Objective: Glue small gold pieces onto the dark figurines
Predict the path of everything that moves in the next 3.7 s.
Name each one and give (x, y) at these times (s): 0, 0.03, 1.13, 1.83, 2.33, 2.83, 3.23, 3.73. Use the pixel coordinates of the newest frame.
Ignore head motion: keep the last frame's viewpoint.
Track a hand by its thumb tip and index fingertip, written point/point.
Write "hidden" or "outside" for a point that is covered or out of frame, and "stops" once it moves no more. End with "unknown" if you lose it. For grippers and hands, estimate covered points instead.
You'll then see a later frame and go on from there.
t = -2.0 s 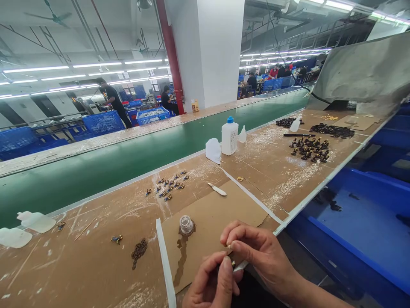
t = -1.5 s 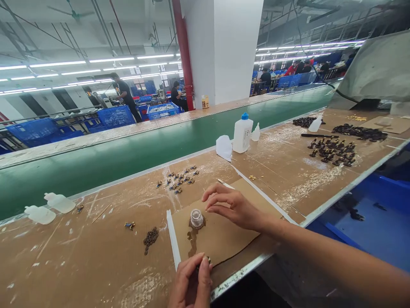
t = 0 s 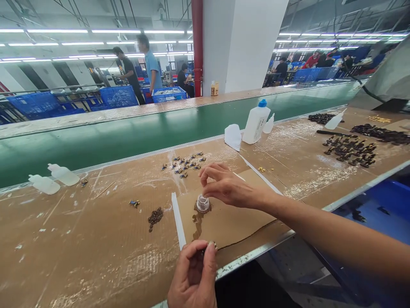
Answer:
dark figurine with gold trim: (214, 247) (213, 246) (218, 241) (220, 242) (223, 243) (225, 246) (230, 244) (237, 249)
small gold piece: hidden hidden (222, 238) (223, 238) (225, 239) (227, 242) (234, 240) (242, 242)
left hand: (213, 244)/(204, 244) (212, 244)/(204, 245) (214, 231)/(211, 237) (215, 236)/(212, 238) (219, 235)/(216, 239) (221, 236)/(218, 241) (223, 238)/(220, 243) (232, 239)/(225, 247)
right hand: (204, 195)/(206, 198) (204, 195)/(206, 198) (230, 234)/(226, 242) (233, 233)/(228, 242) (235, 235)/(228, 243) (235, 236)/(228, 244) (241, 236)/(234, 237) (254, 256)/(245, 244)

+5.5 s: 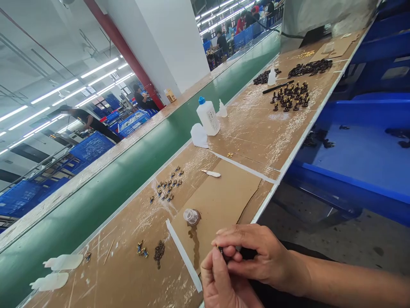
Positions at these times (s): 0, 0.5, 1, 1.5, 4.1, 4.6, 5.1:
dark figurine with gold trim: hidden (234, 252) (239, 251) (216, 256) hidden hidden (230, 245)
small gold piece: hidden hidden hidden hidden hidden (232, 158) (228, 213)
right hand: (228, 272)/(219, 244) (251, 250)/(236, 222) (251, 249)/(238, 234) outside (239, 148)/(238, 153) (235, 158)/(234, 159) (228, 212)/(226, 206)

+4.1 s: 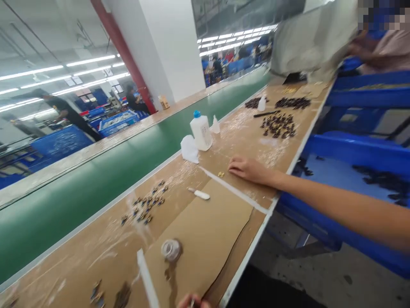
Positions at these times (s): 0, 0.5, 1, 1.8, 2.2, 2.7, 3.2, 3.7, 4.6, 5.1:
dark figurine with gold trim: hidden hidden (217, 306) (226, 300) (225, 299) (228, 302) (231, 303) (232, 303) (229, 304) (229, 306)
small gold piece: hidden (224, 180) (217, 255) (222, 286) (222, 286) (223, 286) (225, 286) (227, 288) (224, 289) (223, 291)
right hand: (230, 169)/(229, 174) (227, 181)/(225, 181) (218, 255)/(214, 244) (226, 285)/(216, 279) (220, 283)/(219, 284) (225, 281)/(222, 286) (228, 291)/(224, 286) (227, 282)/(224, 290) (226, 286)/(224, 289) (226, 290)/(221, 290)

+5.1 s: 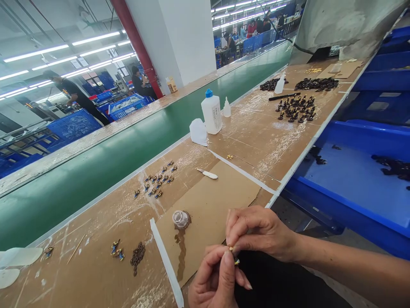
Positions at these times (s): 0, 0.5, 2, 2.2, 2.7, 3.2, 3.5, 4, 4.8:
dark figurine with gold trim: (236, 260) (233, 258) (200, 272) (200, 272) (198, 275) (183, 263) (185, 255) (195, 259) (195, 257)
small gold piece: (231, 249) (228, 248) hidden hidden hidden (172, 227) (191, 241) (193, 256) (194, 256)
left hand: (230, 251)/(227, 249) (227, 249)/(227, 249) (196, 265)/(196, 266) (195, 264)/(195, 266) (193, 267)/(191, 267) (182, 266)/(179, 261) (184, 262)/(182, 254) (191, 259)/(191, 253) (192, 260)/(191, 254)
right hand: (233, 249)/(229, 248) (234, 246)/(229, 249) (174, 213)/(178, 214) (173, 214)/(178, 215) (172, 215)/(177, 215) (171, 225)/(173, 228) (192, 239)/(192, 241) (196, 249)/(194, 258) (197, 250)/(195, 259)

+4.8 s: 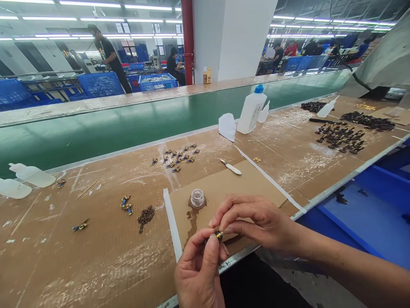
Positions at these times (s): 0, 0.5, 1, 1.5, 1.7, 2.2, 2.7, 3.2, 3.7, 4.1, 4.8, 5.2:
dark figurine with gold trim: (218, 234) (221, 236) (224, 238) (224, 239) (225, 240) (225, 240) (225, 240) (226, 242) (227, 240) (229, 239) (230, 240) (233, 241)
small gold piece: (221, 233) (224, 233) (226, 236) (226, 238) (227, 238) (229, 239) (229, 240) (229, 240) (231, 240) (232, 240) (234, 241) (236, 241)
left hand: (217, 236)/(211, 231) (219, 236)/(212, 231) (221, 238)/(214, 233) (221, 238)/(217, 234) (222, 239)/(216, 234) (225, 239)/(217, 234) (224, 239)/(217, 234) (223, 240)/(218, 235) (227, 241)/(218, 235) (231, 242)/(221, 235) (231, 241)/(222, 235) (234, 243)/(225, 236)
right hand: (225, 228)/(222, 236) (229, 227)/(225, 236) (233, 229)/(228, 239) (234, 228)/(229, 240) (234, 228)/(227, 239) (236, 228)/(228, 240) (236, 229)/(227, 240) (236, 229)/(227, 240) (241, 234)/(230, 241) (243, 235)/(231, 239) (242, 239)/(232, 239) (245, 243)/(236, 241)

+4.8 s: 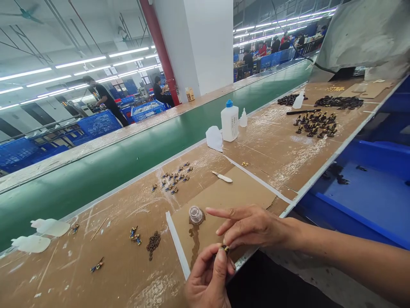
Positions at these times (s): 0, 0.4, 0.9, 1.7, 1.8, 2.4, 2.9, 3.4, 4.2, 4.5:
dark figurine with gold trim: (225, 249) (227, 249) (233, 249) (234, 249) (234, 249) (234, 248) (235, 247) (233, 245) (236, 248) (237, 249)
small gold piece: (227, 249) (229, 249) (235, 249) (236, 249) (236, 249) (237, 248) (238, 247) (237, 240) (240, 242) (241, 244)
left hand: (224, 249)/(219, 246) (227, 250)/(221, 246) (231, 251)/(226, 245) (232, 250)/(227, 244) (232, 250)/(227, 244) (232, 249)/(227, 245) (234, 249)/(226, 242) (242, 247)/(227, 241) (248, 249)/(232, 245) (246, 248)/(231, 247)
right hand: (234, 245)/(225, 247) (237, 248)/(230, 248) (242, 249)/(236, 248) (243, 250)/(235, 247) (243, 250)/(235, 247) (244, 249)/(236, 247) (246, 252)/(234, 245) (252, 221)/(246, 227) (254, 230)/(256, 239) (247, 235)/(240, 236)

